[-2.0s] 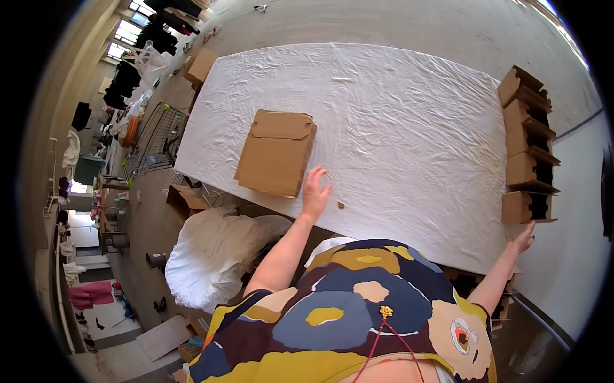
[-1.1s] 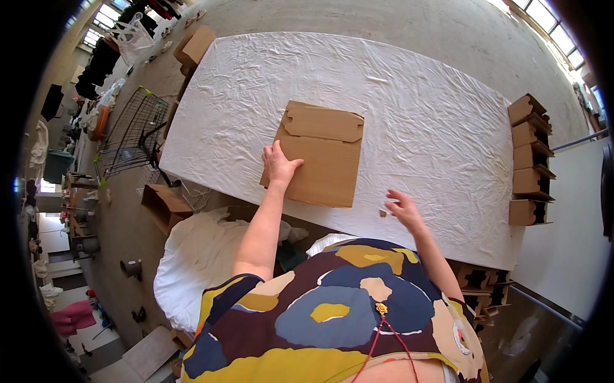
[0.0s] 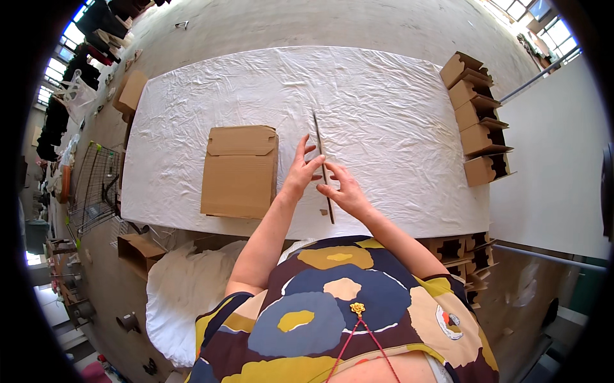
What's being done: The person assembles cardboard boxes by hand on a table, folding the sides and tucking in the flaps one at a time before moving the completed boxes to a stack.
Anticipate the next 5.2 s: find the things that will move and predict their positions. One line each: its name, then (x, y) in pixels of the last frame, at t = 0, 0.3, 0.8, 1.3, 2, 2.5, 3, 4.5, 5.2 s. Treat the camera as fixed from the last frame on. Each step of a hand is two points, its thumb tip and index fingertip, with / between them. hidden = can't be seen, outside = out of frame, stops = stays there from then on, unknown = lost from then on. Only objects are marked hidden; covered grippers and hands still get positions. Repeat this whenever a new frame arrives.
brown cardboard box: (323, 168) (326, 166) (320, 169) (352, 177) (349, 179) (353, 174) (350, 169) (355, 166) (358, 167)
left hand: (322, 155)/(305, 134) (317, 138)/(302, 125) (315, 149)/(306, 123) (329, 182)/(327, 153) (329, 172)/(322, 136) (330, 169)/(335, 132) (350, 207)/(358, 201) (356, 207)/(357, 202) (342, 211)/(350, 199)
right hand: (318, 188)/(325, 163) (320, 189)/(328, 163) (319, 186)/(326, 165) (373, 158)/(374, 158) (368, 172)/(365, 159) (373, 159)/(369, 150) (368, 158)/(366, 152) (374, 162)/(384, 135) (393, 159)/(394, 153)

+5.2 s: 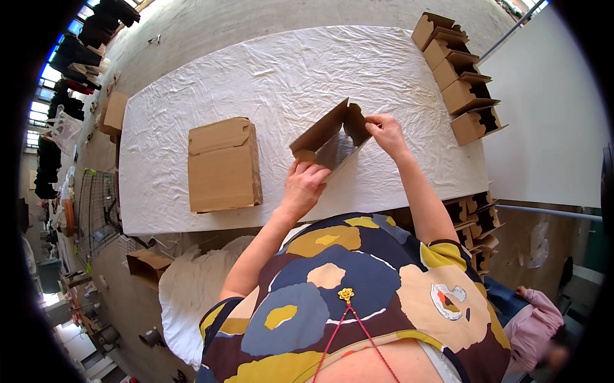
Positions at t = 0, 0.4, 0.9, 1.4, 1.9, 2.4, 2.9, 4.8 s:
brown cardboard box: (332, 139) (327, 138) (323, 141) (323, 141) (323, 139) (318, 140) (312, 143) (325, 141)
left hand: (322, 186)/(328, 172) (314, 169)/(313, 164) (311, 155)/(310, 156) (311, 156)/(309, 151) (321, 177)/(318, 150) (289, 142)/(283, 127) (287, 136)/(284, 129) (309, 157)/(302, 132)
right hand: (368, 126)/(368, 120) (366, 141)/(364, 133) (362, 137)/(358, 136) (357, 143)/(360, 144) (358, 142)/(359, 142) (339, 176)/(347, 160) (352, 160)/(352, 149) (324, 179)/(336, 147)

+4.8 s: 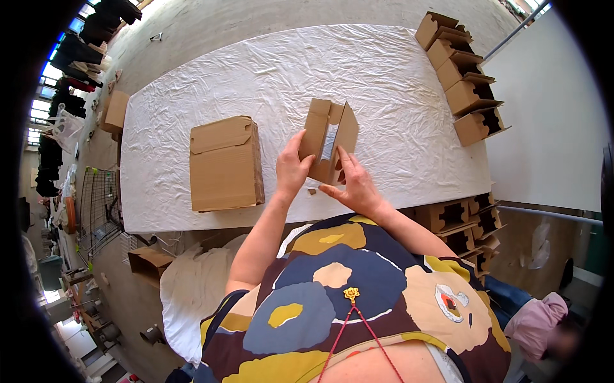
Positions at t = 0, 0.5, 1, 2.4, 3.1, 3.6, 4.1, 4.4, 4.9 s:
brown cardboard box: (328, 141) (354, 150) (339, 153) (336, 152) (333, 151) (330, 150) (318, 156) stops
left hand: (311, 157)/(304, 132) (332, 158)/(342, 135) (321, 139)/(312, 119) (323, 155)/(315, 143) (306, 169)/(305, 157) (305, 159)/(289, 138) (294, 148)/(283, 132) (294, 147)/(281, 130) (339, 178)/(338, 159)
right hand: (326, 179)/(339, 147) (381, 154)/(384, 142) (366, 162)/(369, 155) (361, 160)/(361, 156) (357, 154)/(367, 151) (354, 136)/(361, 112) (341, 145)/(345, 127) (341, 144)/(344, 127) (346, 148)/(350, 133)

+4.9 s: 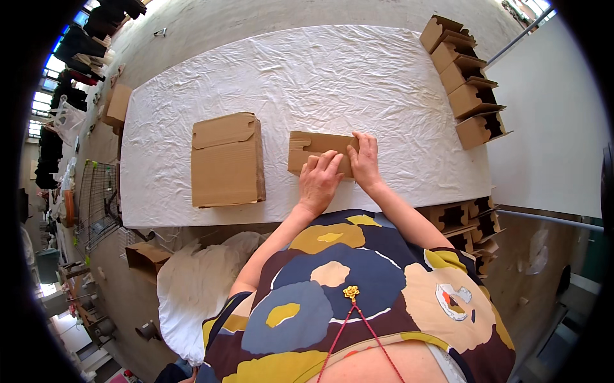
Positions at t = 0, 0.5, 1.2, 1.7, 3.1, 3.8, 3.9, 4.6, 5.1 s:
brown cardboard box: (321, 155) (328, 163) (327, 167) (328, 169) (330, 165) (333, 159) (334, 161) (332, 163) (335, 159)
left hand: (341, 176)/(341, 158) (340, 184)/(342, 167) (338, 190)/(339, 177) (338, 191)/(339, 178) (341, 174)/(339, 171) (343, 178)/(339, 171) (340, 182)/(338, 170) (303, 140)/(301, 128) (308, 146)/(300, 130)
right hand: (349, 148)/(354, 132) (368, 153)/(364, 146) (355, 180)/(347, 181) (357, 184)/(345, 184) (366, 179)/(360, 174) (364, 175)/(357, 166) (364, 173)/(358, 165) (356, 160)/(364, 140) (357, 147)/(359, 135)

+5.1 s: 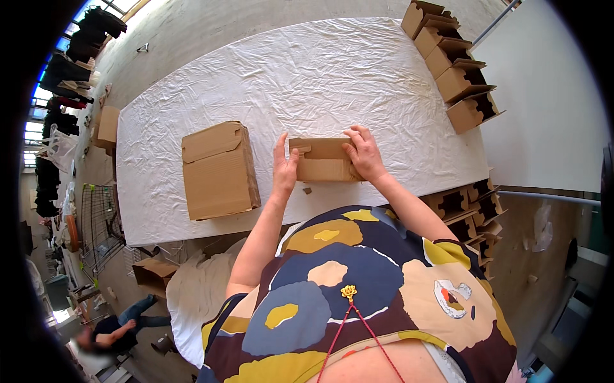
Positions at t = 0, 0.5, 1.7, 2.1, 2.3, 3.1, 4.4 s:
left hand: (295, 149)/(286, 134) (302, 146)/(298, 129) (283, 149)/(276, 138) (286, 163)/(275, 143) (281, 166)/(278, 141) (290, 156)/(279, 142) (299, 160)/(286, 145)
right hand: (345, 145)/(347, 132) (347, 145)/(351, 127) (351, 145)/(353, 126) (349, 150)/(348, 139) (353, 143)/(351, 135) (352, 143)/(352, 143) (339, 156)/(340, 140)

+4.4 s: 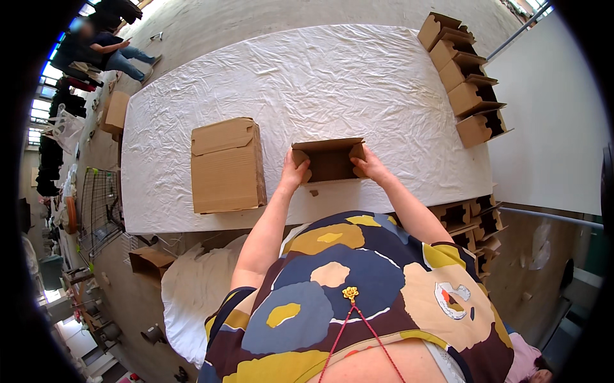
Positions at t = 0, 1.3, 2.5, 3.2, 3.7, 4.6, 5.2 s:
left hand: (308, 161)/(296, 146) (308, 162)/(297, 145) (330, 183)/(319, 171) (314, 165)/(297, 152) (316, 167)/(301, 131) (310, 150)/(309, 146) (310, 165)/(310, 156)
right hand: (349, 160)/(351, 145) (394, 214)/(391, 213) (362, 157)/(362, 148) (365, 155)/(364, 148) (360, 162)/(363, 149) (361, 162)/(363, 149) (364, 158)/(363, 147)

